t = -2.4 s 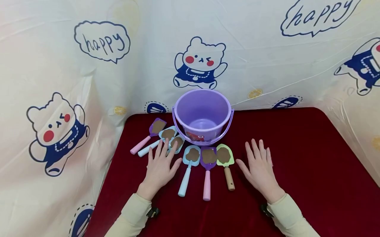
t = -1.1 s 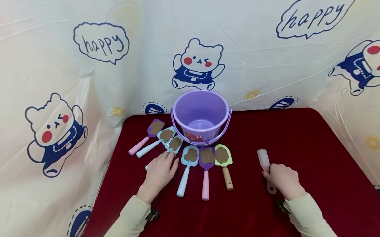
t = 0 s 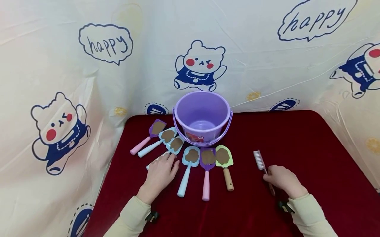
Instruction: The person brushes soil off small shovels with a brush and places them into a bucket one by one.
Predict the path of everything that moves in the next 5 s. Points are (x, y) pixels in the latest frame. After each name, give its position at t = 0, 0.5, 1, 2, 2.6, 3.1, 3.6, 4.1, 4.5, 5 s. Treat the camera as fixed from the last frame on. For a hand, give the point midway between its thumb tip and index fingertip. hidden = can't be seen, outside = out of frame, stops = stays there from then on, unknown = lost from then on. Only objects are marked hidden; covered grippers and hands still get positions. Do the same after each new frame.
pink scrub brush: (264, 169) (266, 161) (260, 155) (258, 159) (259, 159) (261, 159) (256, 156) (235, 161) (234, 160) (231, 158)
green shovel with wooden handle: (226, 167) (226, 167) (226, 167) (225, 163) (228, 167) (225, 164) (220, 159) (220, 158) stops
brown piece of soil: (222, 156) (222, 156) (222, 156) (222, 157) (233, 161) (232, 158) (227, 155) (225, 155) (226, 156) (232, 150)
left hand: (171, 161) (173, 162) (202, 168) (228, 177) (221, 175) (215, 171) (209, 166) stops
right hand: (263, 178) (266, 169) (259, 164) (259, 167) (260, 168) (261, 170) (254, 164) (234, 167) stops

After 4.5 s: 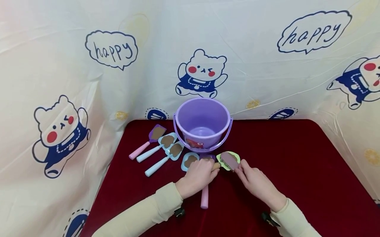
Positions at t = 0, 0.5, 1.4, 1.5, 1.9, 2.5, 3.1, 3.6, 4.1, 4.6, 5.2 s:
brown piece of soil: (226, 162) (231, 156) (225, 158) (225, 158) (226, 159) (225, 157) hidden hidden (229, 153) (226, 147) (229, 147)

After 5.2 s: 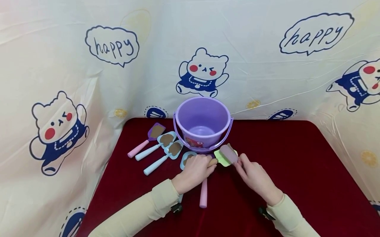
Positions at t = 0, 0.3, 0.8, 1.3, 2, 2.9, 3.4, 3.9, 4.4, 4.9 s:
pink scrub brush: (233, 159) (231, 160) (231, 160) (238, 157) (235, 160) (234, 160) (232, 161) (244, 155) (252, 154) (247, 160)
brown piece of soil: (230, 147) (232, 150) (233, 150) (241, 139) stops
right hand: (232, 166) (231, 167) (231, 167) (235, 164) (233, 166) (232, 168) (231, 169) (240, 163) (250, 157) (244, 168)

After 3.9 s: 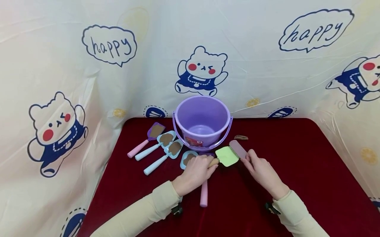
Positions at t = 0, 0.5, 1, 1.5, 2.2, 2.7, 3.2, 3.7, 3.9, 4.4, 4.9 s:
pink scrub brush: (243, 154) (252, 152) (247, 159) (238, 167) (236, 167) (234, 166) (240, 163) (245, 161) (238, 166) (241, 162) (244, 161)
right hand: (240, 162) (250, 156) (244, 167) (234, 173) (231, 172) (231, 172) (236, 167) (240, 166) (235, 170) (237, 168) (241, 169)

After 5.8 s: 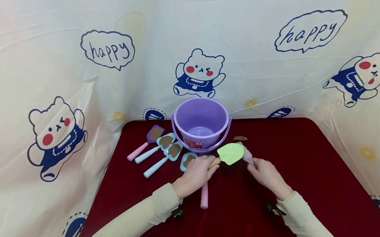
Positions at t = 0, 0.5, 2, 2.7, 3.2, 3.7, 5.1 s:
pink scrub brush: (249, 159) (248, 161) (248, 166) stops
green shovel with wooden handle: (221, 159) (216, 147) hidden hidden (207, 129) stops
left hand: (211, 167) (206, 154) (189, 129) (187, 125) (191, 138) (199, 164) (196, 193)
right hand: (247, 169) (244, 170) (244, 176) (244, 177) (244, 173) stops

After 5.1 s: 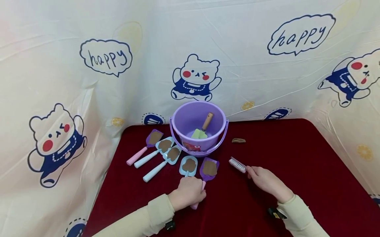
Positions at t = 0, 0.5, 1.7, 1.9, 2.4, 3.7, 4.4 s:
pink scrub brush: (244, 169) (244, 169) (233, 167) (234, 166) (234, 164) (232, 164) (231, 163)
purple shovel with pink handle: (204, 182) (203, 178) (216, 169) (215, 168) (215, 167) stops
left hand: (195, 195) (192, 184) (203, 175) stops
right hand: (242, 174) (243, 174) (232, 174) (233, 174) (234, 171) (232, 171) (231, 170)

